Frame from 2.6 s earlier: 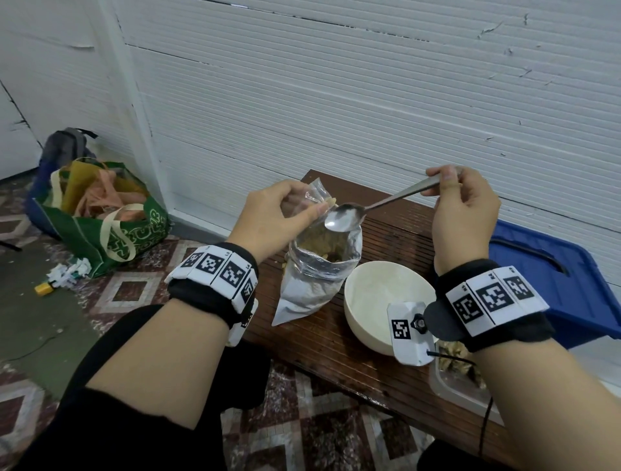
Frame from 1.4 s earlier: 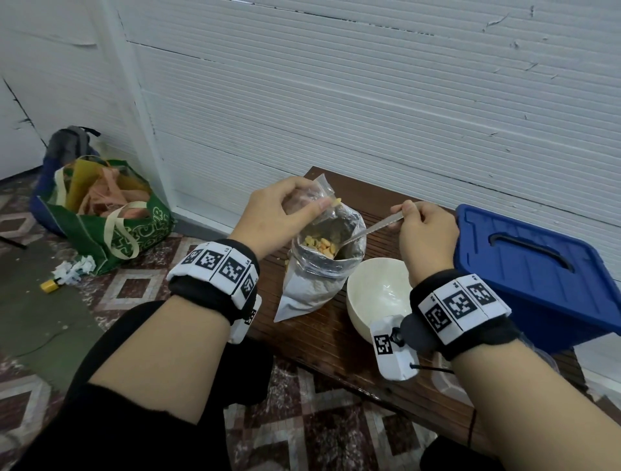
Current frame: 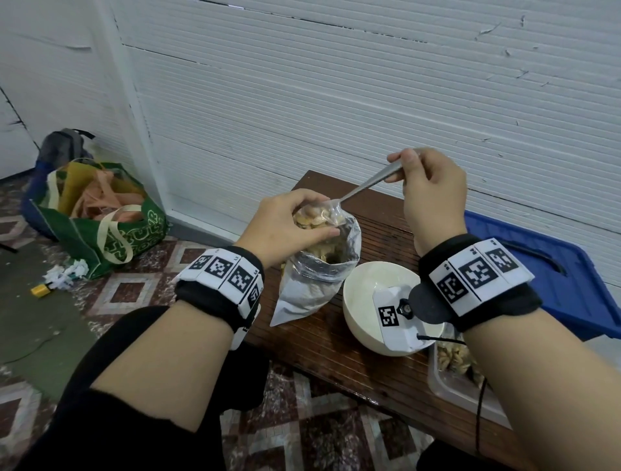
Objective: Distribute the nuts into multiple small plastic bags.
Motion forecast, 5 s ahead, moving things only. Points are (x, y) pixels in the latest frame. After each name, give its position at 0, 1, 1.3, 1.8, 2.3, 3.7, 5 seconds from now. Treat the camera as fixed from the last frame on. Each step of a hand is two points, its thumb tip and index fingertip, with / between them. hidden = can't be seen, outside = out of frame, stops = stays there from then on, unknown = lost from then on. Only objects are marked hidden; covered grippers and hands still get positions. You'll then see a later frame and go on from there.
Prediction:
metal spoon: (361, 187) (343, 235) (346, 239) (355, 240) (391, 207) (366, 219) hidden
small clear zip bag: (312, 218) (310, 208) (308, 209) (308, 208) (298, 211) (297, 196) (551, 278)
left hand: (339, 235)/(329, 205) (327, 220)/(315, 198) (329, 221)/(314, 198) (327, 220)/(314, 196) (320, 228)/(310, 199) (321, 207)/(308, 185) (476, 245)/(470, 207)
right hand: (410, 153)/(388, 160) (352, 220)/(343, 221) (357, 219)/(346, 227) (406, 206)/(387, 213) (459, 171)/(432, 178) (404, 182)/(389, 193) (482, 210)/(480, 240)

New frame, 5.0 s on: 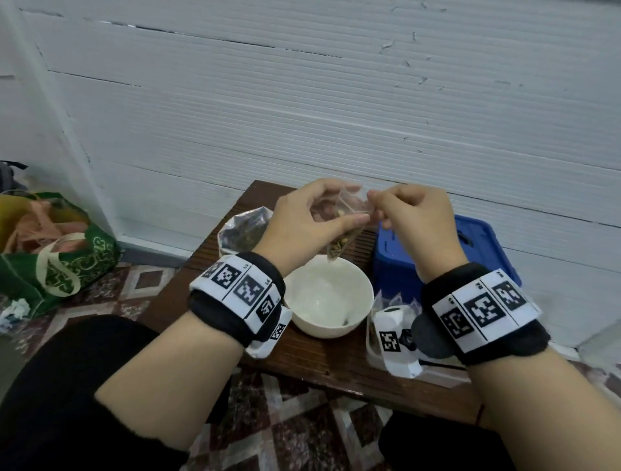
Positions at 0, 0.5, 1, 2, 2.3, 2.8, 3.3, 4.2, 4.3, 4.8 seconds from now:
small clear zip bag: (345, 223) (496, 305) (495, 342) (506, 357) stops
small clear zip bag: hidden hidden hidden hidden (356, 268) (385, 267) (408, 275) (410, 285) stops
left hand: (366, 221)/(358, 190) (386, 273)/(382, 265) (351, 289)/(347, 279) (356, 295)/(349, 296) (356, 267)/(351, 267) (368, 248)/(361, 253) (385, 261)/(374, 254) (431, 322)/(417, 250) (430, 324)/(427, 263) (435, 324)/(426, 270)
right hand: (369, 191)/(368, 217) (466, 269)/(460, 284) (468, 307)/(463, 322) (473, 297)/(467, 305) (464, 288)/(457, 290) (407, 285)/(410, 278) (426, 281)/(418, 291) (423, 285)/(416, 301) (419, 287)/(416, 304) (428, 286)/(421, 293)

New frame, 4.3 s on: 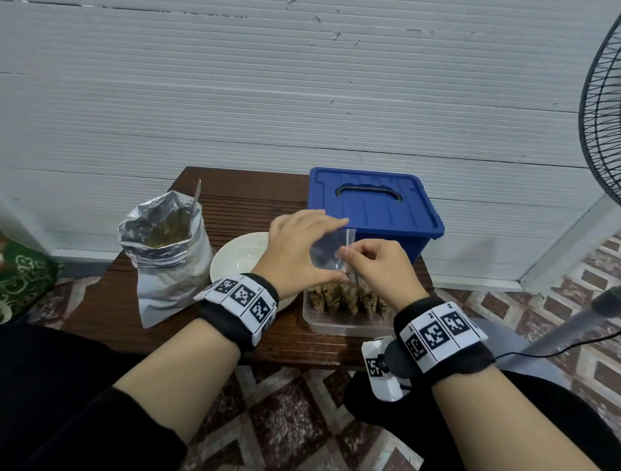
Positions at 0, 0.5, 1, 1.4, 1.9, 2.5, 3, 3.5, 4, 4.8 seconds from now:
metal spoon: (194, 204) (194, 204) (194, 204) (194, 204) (194, 204) (194, 204) (194, 204) (194, 204) (180, 210) (202, 214)
small clear zip bag: (332, 250) (329, 252) (328, 252) (330, 257) (329, 255) (320, 249) (249, 203) (105, 170) (125, 183) (101, 189)
left hand: (353, 282)/(347, 222) (353, 280)/(345, 229) (353, 286)/(340, 235) (352, 286)/(344, 239) (353, 279)/(345, 240) (341, 268)/(336, 237) (272, 221)/(261, 190) (128, 156)/(114, 149) (145, 190)/(142, 177) (129, 200)/(116, 173)
right hand: (341, 247)/(339, 264) (349, 245)/(343, 253) (353, 243)/(343, 247) (348, 251)/(341, 253) (358, 240)/(348, 249) (342, 250)/(348, 240) (297, 220)/(295, 218) (190, 191)/(208, 187) (178, 189)/(176, 193) (232, 181)/(219, 188)

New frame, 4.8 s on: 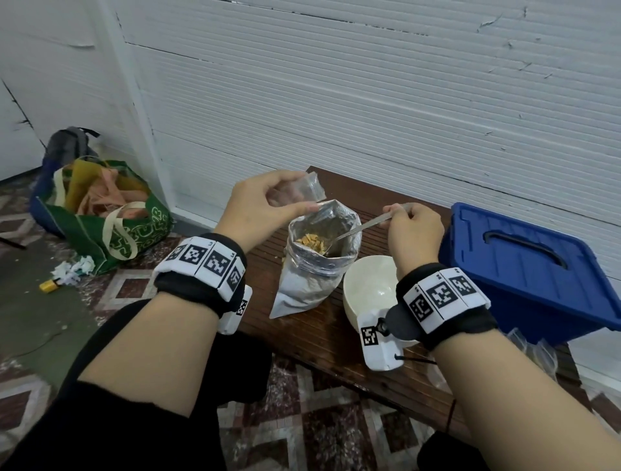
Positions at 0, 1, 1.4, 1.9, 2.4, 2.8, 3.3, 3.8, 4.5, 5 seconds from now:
metal spoon: (355, 230) (365, 198) (374, 171) (354, 212) (349, 228) (365, 227) (391, 195) (360, 181) (352, 211) (348, 229)
small clear zip bag: (297, 191) (318, 215) (315, 200) (307, 199) (311, 201) (303, 196) (305, 206) (314, 209) (304, 194) (307, 197)
left hand: (320, 209)/(309, 179) (339, 238)/(333, 206) (332, 211)/(322, 198) (330, 212)/(320, 198) (332, 212)/(322, 199) (325, 209)/(316, 195) (327, 224)/(318, 201) (338, 223)/(329, 203) (326, 203)/(317, 198) (327, 206)/(320, 200)
right hand: (399, 207)/(382, 210) (407, 173)/(388, 180) (426, 142)/(410, 145) (373, 189)/(361, 191) (365, 211)/(356, 219) (414, 200)/(396, 205) (453, 169)/(430, 169) (401, 153)/(385, 158) (369, 187)/(357, 189) (359, 210)/(351, 218)

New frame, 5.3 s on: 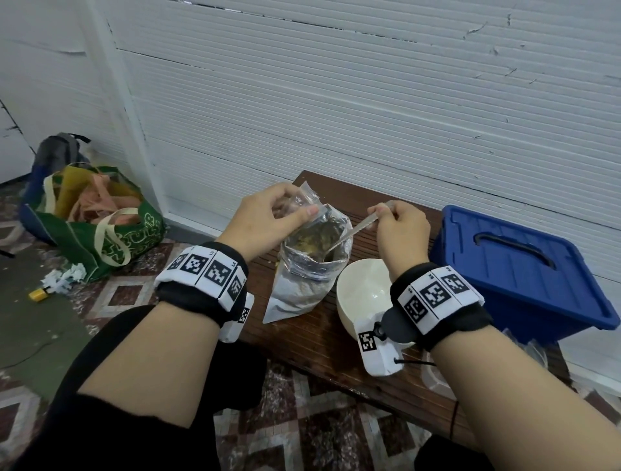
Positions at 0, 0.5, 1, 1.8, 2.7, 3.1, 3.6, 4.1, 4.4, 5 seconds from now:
metal spoon: (345, 237) (368, 217) (361, 184) (355, 210) (349, 221) (347, 226) stops
small clear zip bag: (297, 202) (287, 197) (305, 209) (288, 200) (408, 232) (530, 311) (555, 391) (547, 400) (547, 400) hidden
left hand: (319, 211)/(311, 204) (311, 206)/(303, 193) (324, 228)/(315, 199) (310, 199)/(295, 188) (430, 217)/(431, 186) (493, 290)/(488, 268) (467, 329)/(462, 318) (410, 300)/(408, 287) (402, 325)/(394, 287) (412, 299)/(409, 286)
right hand: (384, 205)/(367, 213) (422, 203)/(400, 205) (415, 148)/(394, 154) (393, 177)/(385, 191) (429, 195)/(430, 217) (545, 277)/(548, 302) (576, 372)/(580, 396) (569, 358)/(565, 372) (527, 322)/(520, 322) (479, 315)/(472, 309)

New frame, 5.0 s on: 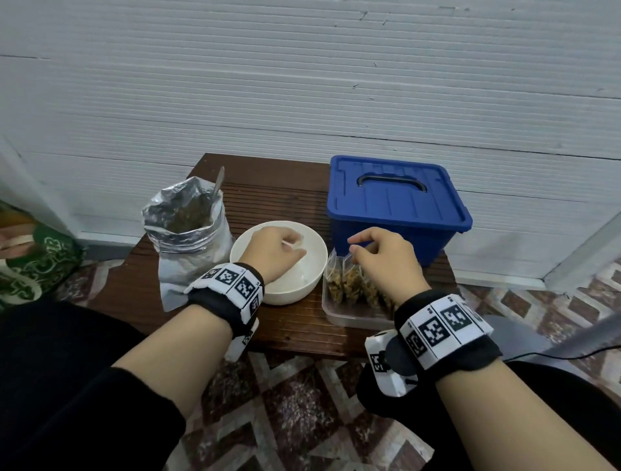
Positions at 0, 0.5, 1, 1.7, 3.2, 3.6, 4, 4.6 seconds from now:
small clear zip bag: (294, 244) (322, 241) (328, 241) (327, 232) (324, 234) (269, 193) (169, 164) (118, 168)
left hand: (304, 248)/(302, 237) (317, 236)/(324, 219) (324, 244)/(322, 231) (355, 260)/(344, 215) (343, 256)/(336, 225) (296, 216)/(285, 180) (201, 173)/(185, 153) (136, 165)/(123, 147)
right hand: (352, 245)/(347, 242) (341, 237)/(338, 240) (353, 238)/(351, 243) (346, 235)/(344, 245) (358, 230)/(351, 235) (314, 204)/(309, 211) (238, 182)/(244, 179) (211, 158)/(205, 168)

